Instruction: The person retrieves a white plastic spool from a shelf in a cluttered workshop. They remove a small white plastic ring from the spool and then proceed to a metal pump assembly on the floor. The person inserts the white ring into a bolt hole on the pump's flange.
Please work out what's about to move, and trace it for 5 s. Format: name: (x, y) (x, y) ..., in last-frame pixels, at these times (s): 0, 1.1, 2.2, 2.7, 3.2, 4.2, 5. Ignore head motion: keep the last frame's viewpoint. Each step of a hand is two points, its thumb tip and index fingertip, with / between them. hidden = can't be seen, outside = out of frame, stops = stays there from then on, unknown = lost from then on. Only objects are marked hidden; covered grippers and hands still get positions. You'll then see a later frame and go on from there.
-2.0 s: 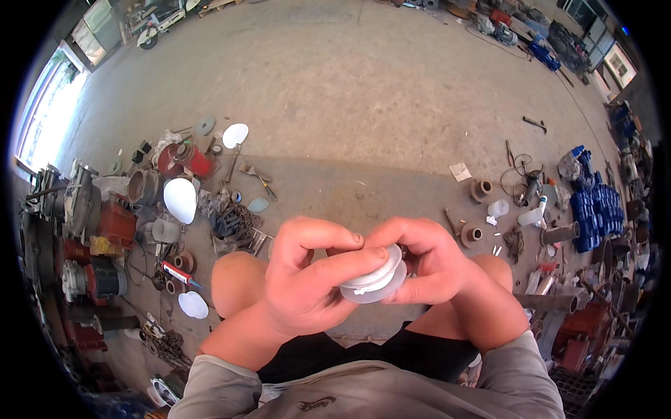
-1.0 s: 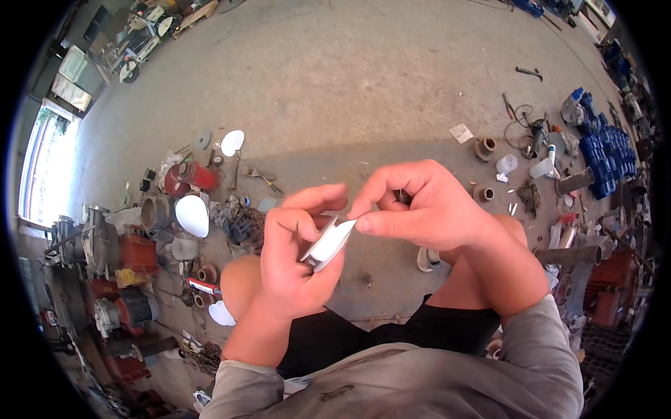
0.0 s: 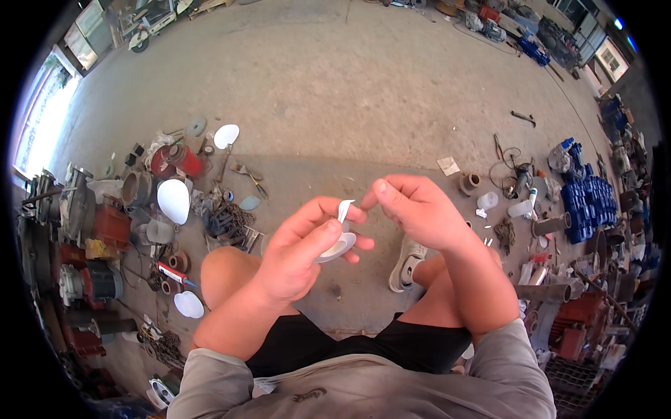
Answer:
small threaded metal plug: hidden hidden (402, 211) (391, 203) (387, 201) (360, 201) (353, 208)
left hand: (333, 221)/(355, 213) (356, 251)/(359, 225) (351, 218)/(351, 214) (336, 206)/(338, 207) (344, 215)/(346, 211) (343, 210)/(345, 211) (344, 215)/(344, 217)
right hand: (373, 190)/(370, 201) (376, 234)/(380, 225) (374, 225)/(372, 209) (354, 208)/(356, 211) (358, 209)/(362, 211) (363, 205)/(349, 189) (356, 215)/(350, 201)

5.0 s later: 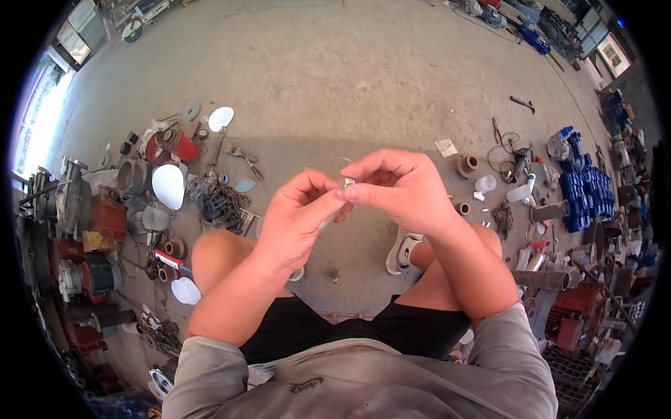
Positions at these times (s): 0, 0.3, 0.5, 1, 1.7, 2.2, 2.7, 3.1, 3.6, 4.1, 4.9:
white thread seal tape spool: (326, 217) (317, 195) (314, 192) (313, 191) (323, 203) (313, 205) (310, 194) (309, 196) (320, 195) (329, 200) (323, 192)
small threaded metal plug: (348, 183) (346, 175) (343, 175) (337, 178) (373, 184) (364, 190) (355, 186) (347, 184) (358, 188) (369, 192) (375, 186)
left hand: (339, 191)/(338, 193) (336, 184)/(335, 186) (336, 183)/(337, 173) (332, 185)/(336, 171) (347, 202)/(342, 201) (337, 202)/(337, 204) (337, 190)/(341, 177) (337, 190)/(345, 169) (346, 190)/(346, 182) (349, 200)/(353, 191) (351, 191)/(354, 177)
right hand: (351, 190)/(345, 176) (355, 163)/(344, 174) (356, 160)/(345, 183) (352, 186)/(346, 162) (373, 194)/(369, 176) (364, 204)/(362, 184) (359, 194)/(354, 168) (357, 188)/(361, 163) (353, 192)/(342, 178) (367, 205)/(360, 178) (357, 202)/(342, 175)

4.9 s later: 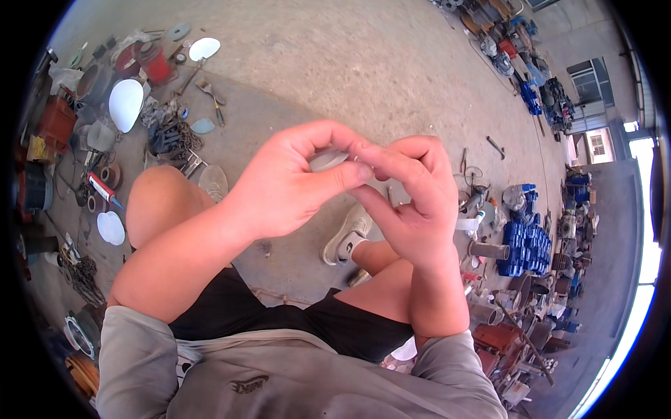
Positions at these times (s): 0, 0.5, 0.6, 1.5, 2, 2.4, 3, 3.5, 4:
white thread seal tape spool: (328, 161) (326, 180) (326, 180) (327, 160) (328, 179) (331, 165) (326, 167) (326, 175) (336, 156)
small threaded metal plug: (387, 176) (387, 174) (390, 183) (393, 179) (395, 178) (380, 173) (389, 168) (394, 165) (382, 171)
left hand: (364, 173)/(371, 158) (355, 189)/(345, 182) (354, 189)/(347, 177) (364, 174)/(365, 161) (364, 192)/(356, 182) (367, 178)/(384, 147) (358, 175)/(359, 163) (357, 181)/(343, 180) (359, 170)/(374, 130)
right hand: (359, 187)/(363, 151) (379, 183)/(387, 162) (378, 195)/(387, 167) (361, 184)/(368, 158) (381, 189)/(390, 162) (386, 190)/(394, 161) (358, 179)/(358, 160) (384, 177)/(394, 152) (386, 187)/(391, 151)

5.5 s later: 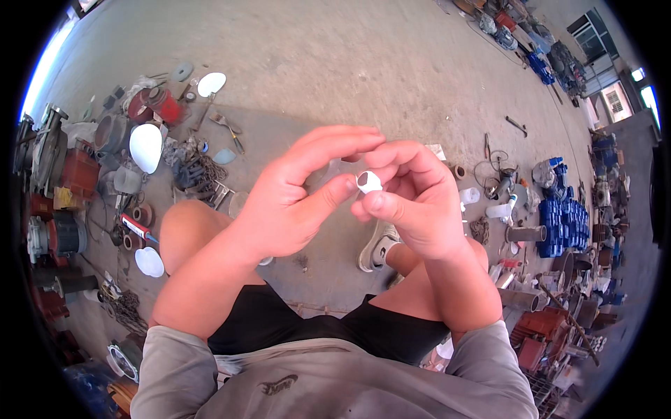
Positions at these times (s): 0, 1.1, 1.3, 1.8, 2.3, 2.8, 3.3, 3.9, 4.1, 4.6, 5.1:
white thread seal tape spool: (326, 175) (319, 186) (329, 190) (332, 187) (319, 186) (327, 191) (326, 180) (323, 180) (328, 189) (335, 187) (323, 179)
small threaded metal plug: (368, 182) (372, 165) (387, 173) (374, 189) (384, 182) (392, 176) (366, 183) (370, 178) (370, 177) (380, 186) (362, 168)
left hand: (356, 180)/(371, 153) (338, 189)/(341, 178) (350, 193)/(351, 187) (361, 197)/(370, 167) (350, 198)/(353, 179) (355, 197)/(350, 193) (360, 192)/(371, 155) (357, 187)/(351, 173) (355, 194)/(344, 188) (360, 186)/(363, 172) (351, 176)/(366, 153)
right hand: (372, 201)/(374, 164) (369, 176)/(373, 159) (385, 187)/(385, 165) (378, 207)/(383, 175) (358, 200)/(354, 178) (382, 190)/(381, 165) (377, 190)/(383, 150) (355, 192)/(347, 171) (367, 186)/(364, 169) (377, 199)/(370, 173) (369, 173)/(381, 155)

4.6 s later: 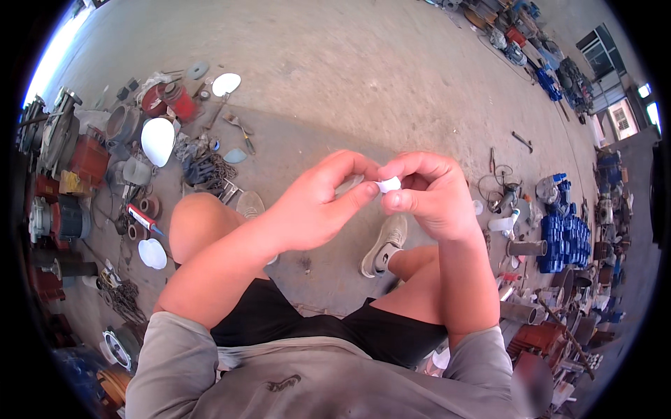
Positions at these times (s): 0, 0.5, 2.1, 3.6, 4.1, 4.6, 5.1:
white thread seal tape spool: (349, 185) (338, 176) (334, 178) (326, 179) hidden hidden hidden
small threaded metal plug: (391, 185) (375, 169) (370, 180) (362, 178) (367, 205) (355, 243) hidden
left hand: (372, 185)/(375, 173) (364, 175)/(379, 156) (360, 181)/(373, 162) (353, 185)/(365, 168) (362, 199)/(364, 191) (337, 246)/(341, 247) (249, 359)/(245, 357)
right hand: (388, 196)/(382, 173) (381, 173)/(392, 158) (377, 189)/(395, 160) (373, 181)/(383, 156) (362, 218)/(367, 186) (339, 257)/(351, 240) (246, 359)/(257, 357)

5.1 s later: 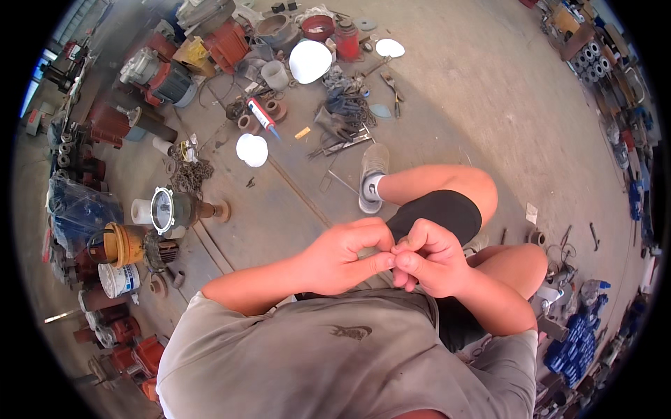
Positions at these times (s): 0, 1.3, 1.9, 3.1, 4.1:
small threaded metal plug: hidden hidden (486, 273) (483, 257) (447, 257)
small steel wrench: hidden hidden (402, 362) (402, 362) (388, 346)
left hand: (393, 261)/(386, 259) (291, 122)/(290, 131) (419, 118)/(422, 112) (476, 260)/(489, 256) (454, 253)/(457, 245)
right hand: (403, 256)/(409, 260) (538, 294)/(536, 303) (482, 268)/(489, 271) (468, 341)/(472, 337) (378, 346)/(379, 351)

